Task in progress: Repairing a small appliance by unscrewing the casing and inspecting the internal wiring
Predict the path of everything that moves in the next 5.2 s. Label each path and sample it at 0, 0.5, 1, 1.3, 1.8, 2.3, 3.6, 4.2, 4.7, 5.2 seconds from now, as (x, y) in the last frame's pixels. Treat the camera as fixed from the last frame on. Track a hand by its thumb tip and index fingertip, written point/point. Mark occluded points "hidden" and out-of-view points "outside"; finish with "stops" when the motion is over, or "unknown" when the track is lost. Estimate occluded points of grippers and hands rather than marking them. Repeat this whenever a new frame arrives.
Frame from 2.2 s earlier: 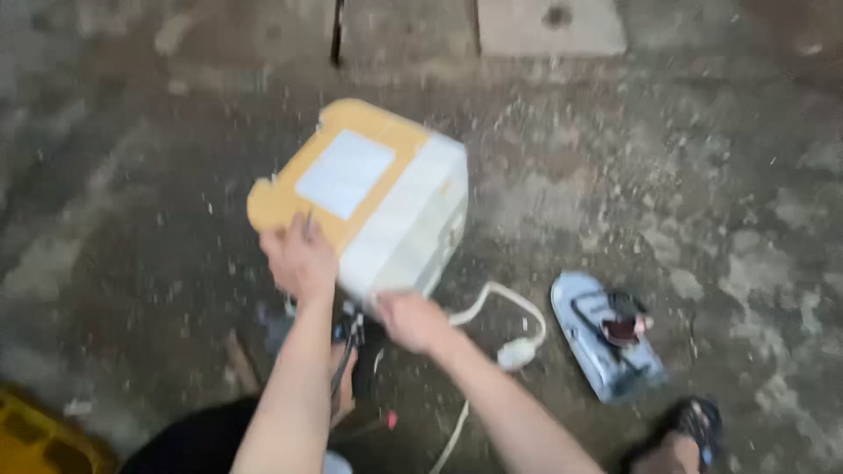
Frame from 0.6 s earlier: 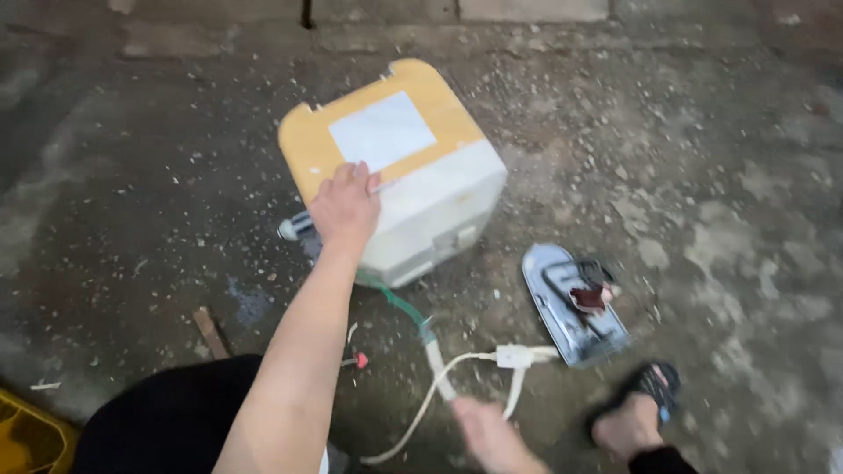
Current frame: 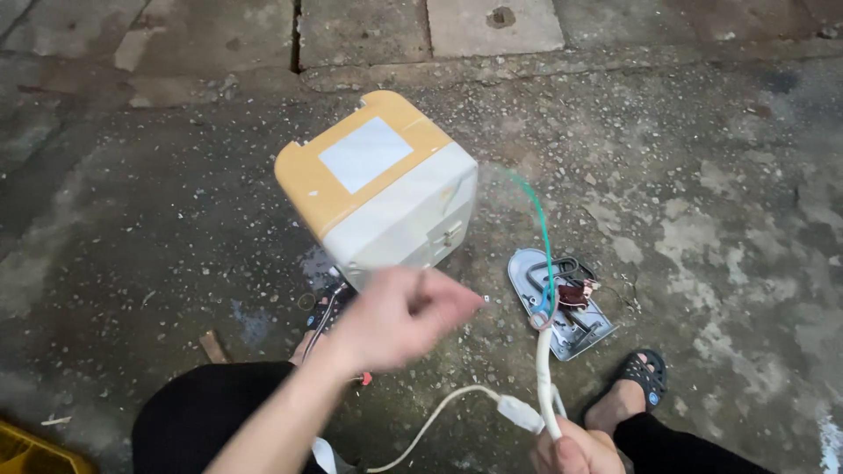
white power cord with green wire: (553, 424) (544, 409) (518, 388) (527, 359) (504, 333) (505, 333) (506, 334) (502, 330) (505, 328) (509, 339)
screwdriver with gray and blue handle: (419, 290) (458, 352) (454, 333) (446, 321) (438, 307) (451, 339) (452, 283) (455, 326) stops
left hand: (468, 308)/(478, 306) (560, 343)/(535, 309) (504, 306)/(505, 301) (522, 317)/(525, 306) (471, 243)/(468, 241) (486, 267)/(489, 272) (495, 272)/(480, 272) (507, 278)/(501, 272) (509, 291)/(503, 288) (514, 278)/(498, 282)
right hand: (565, 437)/outside (561, 456)/outside (524, 424)/(520, 443) (515, 376)/(505, 352) (499, 295)/(491, 323) (497, 286)/(495, 262) (511, 284)/(510, 301) (502, 287)/(509, 318) (504, 301)/(495, 324) (512, 292)/(498, 297)

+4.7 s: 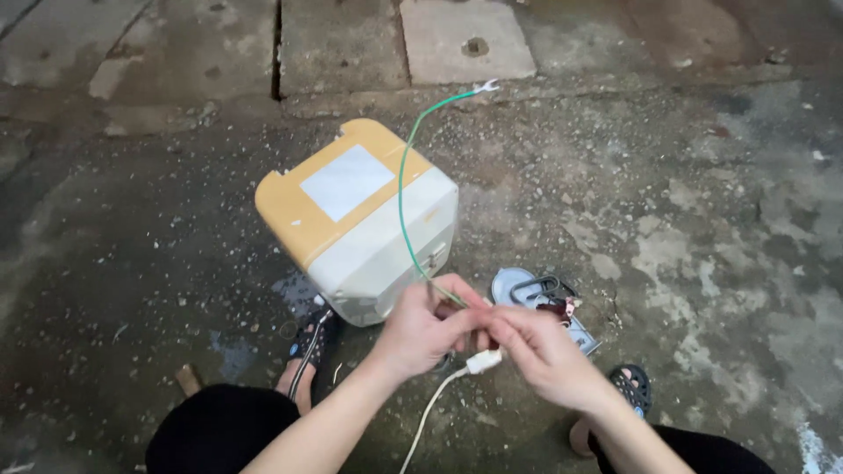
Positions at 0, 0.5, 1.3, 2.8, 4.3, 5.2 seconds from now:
white power cord with green wire: (491, 353) (496, 363) (481, 369) (482, 374) (494, 359) (486, 354)
left hand: (494, 316)/(488, 312) (498, 302)/(483, 306) (485, 329)/(478, 320) (472, 293)/(454, 303) (482, 301)/(472, 307) (486, 307)/(480, 303)
right hand: (490, 325)/(482, 348) (497, 315)/(484, 320) (497, 335)/(493, 362) (476, 324)/(478, 324) (482, 302)/(474, 325) (484, 327)/(482, 310)

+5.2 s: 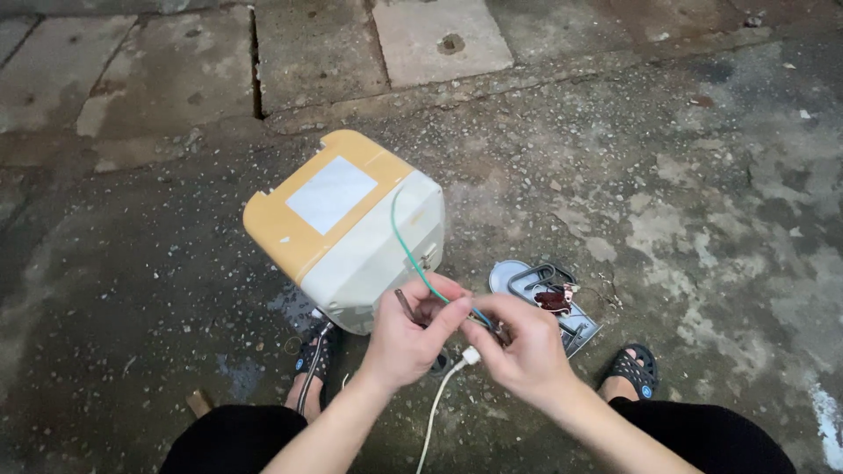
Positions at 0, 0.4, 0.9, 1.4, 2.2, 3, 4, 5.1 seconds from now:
white power cord with green wire: (472, 350) (486, 342) (484, 344) (485, 350) (496, 377) (462, 354) (491, 315) (474, 320)
screwdriver with gray and blue handle: (424, 336) (421, 334) (407, 320) (417, 337) (431, 396) (426, 324) (386, 298) (424, 276)
left hand: (468, 304)/(462, 301) (470, 312)/(466, 291) (468, 305)/(457, 286) (475, 321)/(474, 317) (516, 404)/(506, 374) (486, 318)/(488, 302) (424, 233)/(416, 222) (472, 275)/(468, 264)
right hand: (467, 324)/(464, 307) (490, 309)/(485, 294) (493, 303)/(476, 300) (485, 332)/(483, 346) (533, 399)/(528, 430) (488, 312)/(496, 346) (494, 229)/(488, 228) (469, 269)/(472, 282)

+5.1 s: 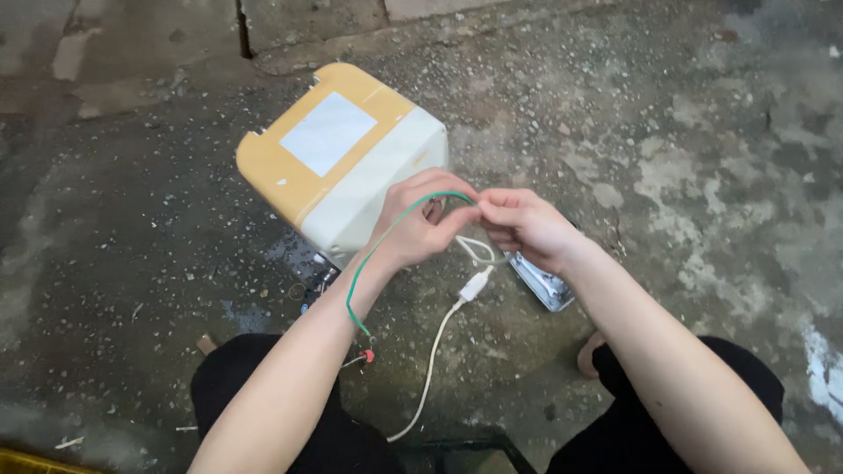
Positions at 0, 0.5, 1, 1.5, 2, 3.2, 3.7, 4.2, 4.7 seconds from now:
white power cord with green wire: (482, 257) (498, 250) (489, 250) (488, 251) (489, 249) (484, 256) (471, 265) (482, 274) (488, 270)
screwdriver with gray and blue handle: (432, 211) (443, 212) hidden hidden hidden (418, 243) (423, 233) (430, 234) (431, 228)
left hand: (482, 210)/(477, 197) (478, 196)/(478, 196) (470, 198)/(473, 196) (469, 196)/(467, 193) (466, 195)/(466, 195) (464, 219)/(470, 203) (478, 228)/(474, 221) (479, 219)/(478, 217) (469, 210)/(463, 211)
right hand: (478, 205)/(481, 219) (566, 181)/(587, 107) (597, 158)/(630, 54) (654, 147)/outside (715, 98)/outside (473, 221)/(469, 221) (478, 222)/(483, 248) (477, 217)/(486, 239) (466, 201)/(462, 217)

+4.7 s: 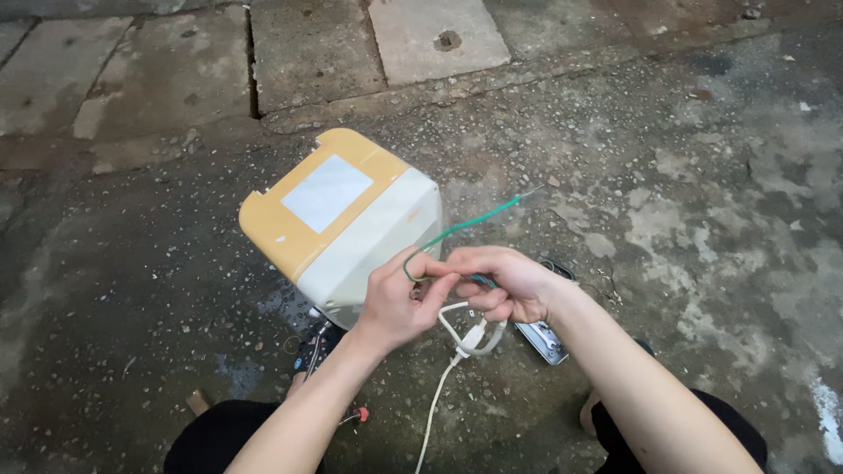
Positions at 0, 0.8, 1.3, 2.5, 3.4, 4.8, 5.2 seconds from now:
white power cord with green wire: (474, 332) (479, 331) (474, 318) (460, 330) (479, 320) (491, 288) (496, 294)
screwdriver with gray and blue handle: (418, 291) (415, 328) (384, 316) hidden (385, 318) (239, 274) (240, 280)
left hand: (454, 273)/(449, 274) (444, 272)/(443, 275) (434, 276)/(433, 254) (435, 274)/(423, 284) (447, 275)/(436, 265) (286, 248)/(238, 236) (292, 256)/(241, 247)
right hand: (453, 263)/(450, 278) (456, 279)/(452, 273) (462, 261)/(456, 274) (452, 269)/(457, 302) (462, 266)/(452, 268) (594, 173)/(583, 189) (604, 176)/(591, 192)

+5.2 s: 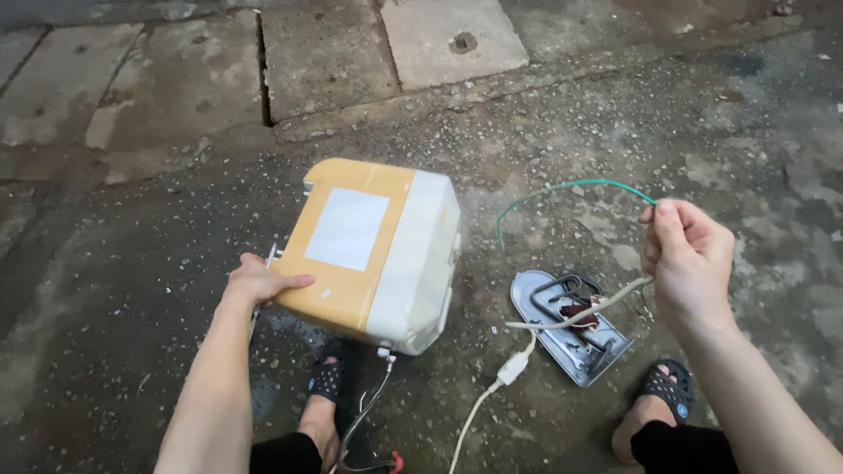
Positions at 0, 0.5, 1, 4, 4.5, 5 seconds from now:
white power cord with green wire: (537, 329) (549, 342) (599, 369) (474, 381) (495, 356) (517, 353)
screwdriver with gray and blue handle: (258, 305) hidden hidden hidden hidden outside
left hand: (313, 279)/(258, 268) (393, 274)/(378, 250) outside unknown
right hand: (663, 202)/(646, 220) (669, 212)/(652, 232) (741, 227)/(716, 244) (384, 311)/(389, 312) (540, 299)/(530, 303) (633, 307)/(622, 318)

